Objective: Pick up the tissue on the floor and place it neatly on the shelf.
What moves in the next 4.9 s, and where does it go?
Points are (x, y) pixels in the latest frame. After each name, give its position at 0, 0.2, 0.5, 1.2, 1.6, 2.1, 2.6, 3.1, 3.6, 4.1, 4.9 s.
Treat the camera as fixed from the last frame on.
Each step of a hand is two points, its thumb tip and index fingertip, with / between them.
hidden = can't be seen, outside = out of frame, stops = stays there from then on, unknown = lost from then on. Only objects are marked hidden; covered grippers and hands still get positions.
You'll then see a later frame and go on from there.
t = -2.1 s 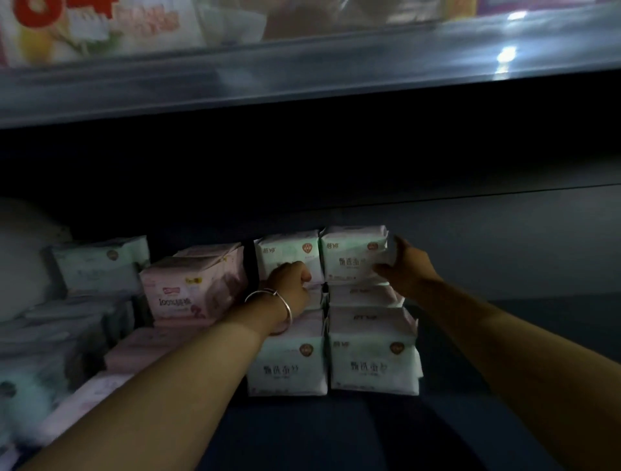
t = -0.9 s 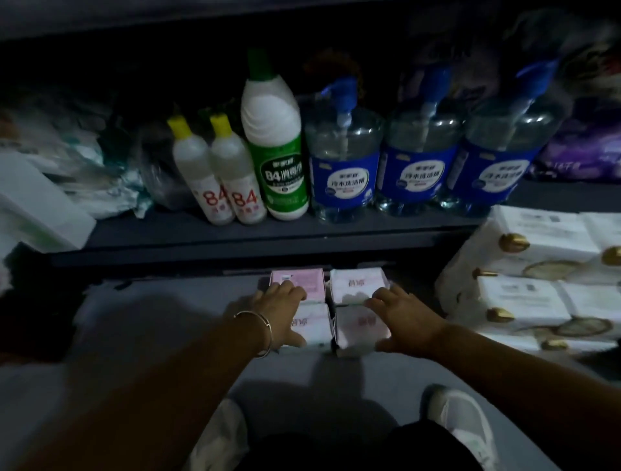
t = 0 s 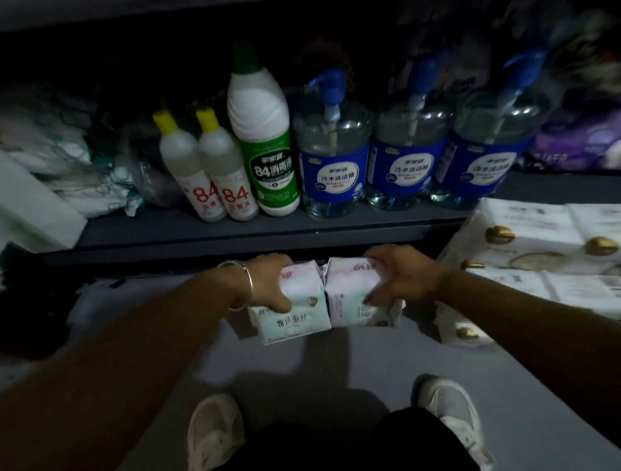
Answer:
mint green tissue pack: (293, 303) (281, 257) (240, 98) outside outside outside stops
mint green tissue pack: (361, 292) (373, 244) (422, 57) outside outside outside outside outside outside outside outside
left hand: (287, 310)/(292, 276) (274, 256)/(287, 231) (229, 80)/(265, 59) outside outside outside outside outside outside outside (295, 206)/(299, 190)
right hand: (367, 300)/(359, 267) (380, 248)/(368, 212) (435, 43)/outside outside outside outside unknown

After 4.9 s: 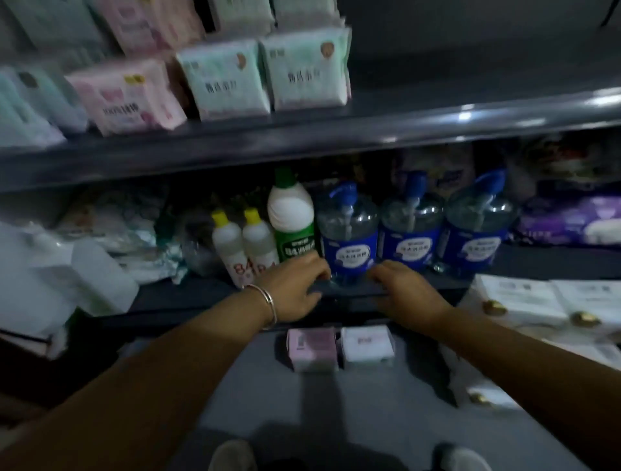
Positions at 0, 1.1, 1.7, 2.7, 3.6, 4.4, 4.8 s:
mint green tissue pack with pink side: (312, 349) (326, 349) (309, 220) outside outside outside outside
mint green tissue pack: (367, 346) (358, 350) (421, 212) outside outside outside outside
left hand: (322, 291)/(325, 277) (320, 365)/(324, 328) (313, 222)/(305, 167) outside (236, 9)/(221, 0) outside outside
right hand: (369, 296)/(367, 277) (368, 364)/(363, 334) (410, 234)/(415, 192) outside outside outside outside

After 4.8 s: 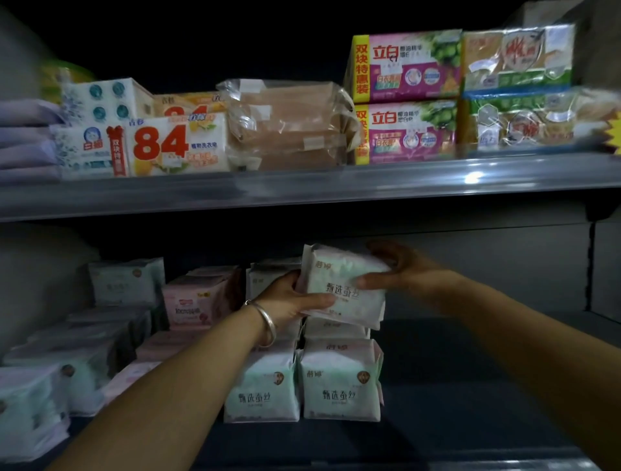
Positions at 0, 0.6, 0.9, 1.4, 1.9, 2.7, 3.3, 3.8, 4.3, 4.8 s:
mint green tissue pack: (344, 286) (341, 292) (335, 297) stops
white tissue pack with cartoon cat: outside outside outside outside outside outside outside outside (540, 378) (438, 321)
white tissue pack with cartoon cat: hidden hidden hidden hidden outside outside outside outside outside (561, 331)
left hand: (336, 300)/(331, 282) (303, 313)/(296, 294) (302, 320)/(297, 302) (343, 385)/(336, 357) outside outside outside outside (549, 398)/(507, 340) (438, 332)/(420, 295)
right hand: (355, 287)/(357, 252) (347, 300)/(357, 260) (342, 307)/(372, 262) (418, 384)/(408, 352) outside outside outside outside outside (540, 334)/(521, 298)

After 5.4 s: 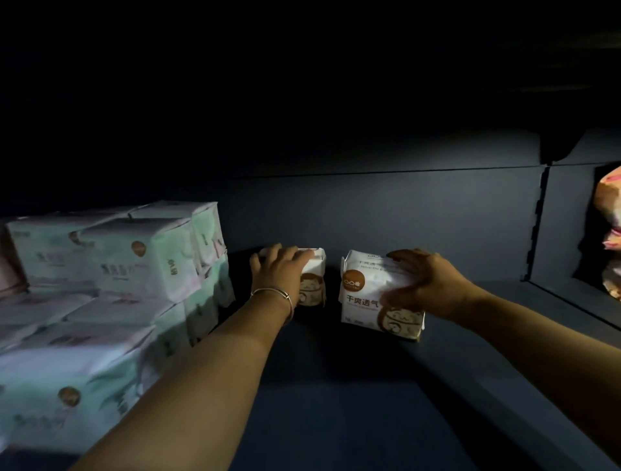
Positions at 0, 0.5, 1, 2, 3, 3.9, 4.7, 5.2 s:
white tissue pack with cartoon cat: (299, 277) (298, 276) (298, 276) (289, 256) stops
white tissue pack with cartoon cat: (382, 294) (366, 278) (357, 277) (354, 261) stops
white tissue pack with cartoon cat: outside outside outside outside outside hidden (299, 352) (294, 297)
white tissue pack with cartoon cat: outside outside outside outside outside hidden (483, 330) (404, 290)
left hand: (297, 291)/(311, 243) (277, 281)/(276, 231) (289, 292)/(274, 243) outside unknown
right hand: (376, 304)/(381, 258) (365, 281)/(370, 239) (361, 276)/(353, 244) outside unknown

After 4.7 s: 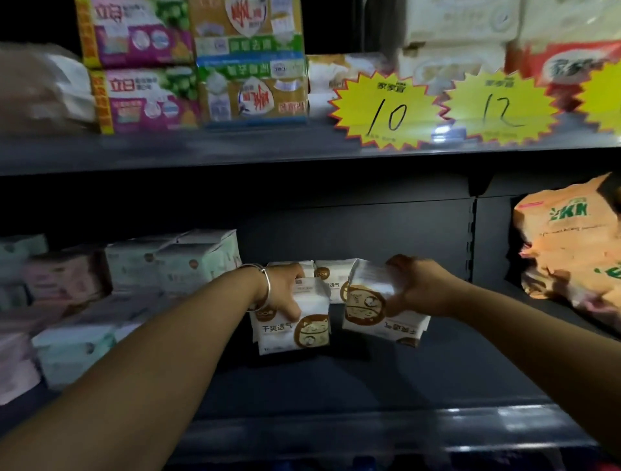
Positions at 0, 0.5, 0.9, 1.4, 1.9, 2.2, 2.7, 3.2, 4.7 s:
white tissue pack with cartoon cat: (292, 317) (291, 293) (292, 293) (287, 284) (287, 284) (296, 293) (290, 293) (287, 276) (287, 276)
white tissue pack with cartoon cat: (385, 303) (359, 287) (350, 290) (345, 277) (358, 289) (346, 296) (344, 295) (339, 294) (339, 294)
left hand: (300, 318)/(305, 282) (293, 296)/(300, 269) (297, 292)/(304, 263) (352, 289)/(339, 269) (328, 304)/(328, 258) (288, 284)/(304, 269) (304, 300)/(315, 279) (405, 457)/(399, 414) outside
right hand: (381, 309)/(381, 268) (356, 295)/(359, 263) (350, 297)/(356, 267) (351, 282)/(350, 269) (360, 299)/(373, 257) (351, 302)/(365, 265) (364, 311)/(376, 291) outside/(443, 452) outside

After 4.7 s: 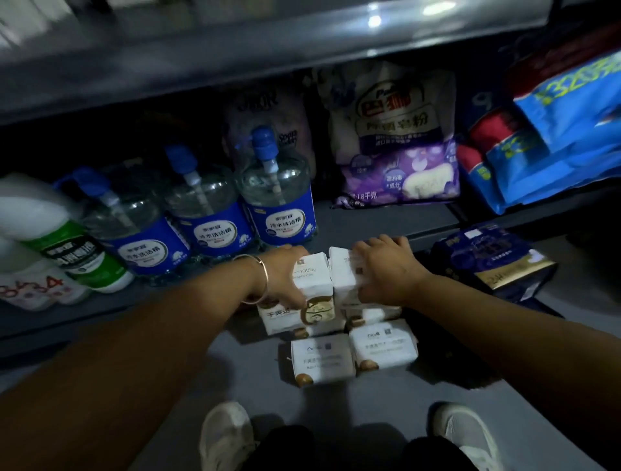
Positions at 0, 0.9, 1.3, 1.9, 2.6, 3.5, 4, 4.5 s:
white tissue pack with cartoon cat: (299, 293) outside outside outside outside outside outside outside
white tissue pack with cartoon cat: (357, 277) outside outside outside outside outside outside outside
left hand: (301, 305)/(311, 266) outside outside outside outside outside outside outside
right hand: (353, 290)/(351, 250) outside outside outside outside outside outside outside

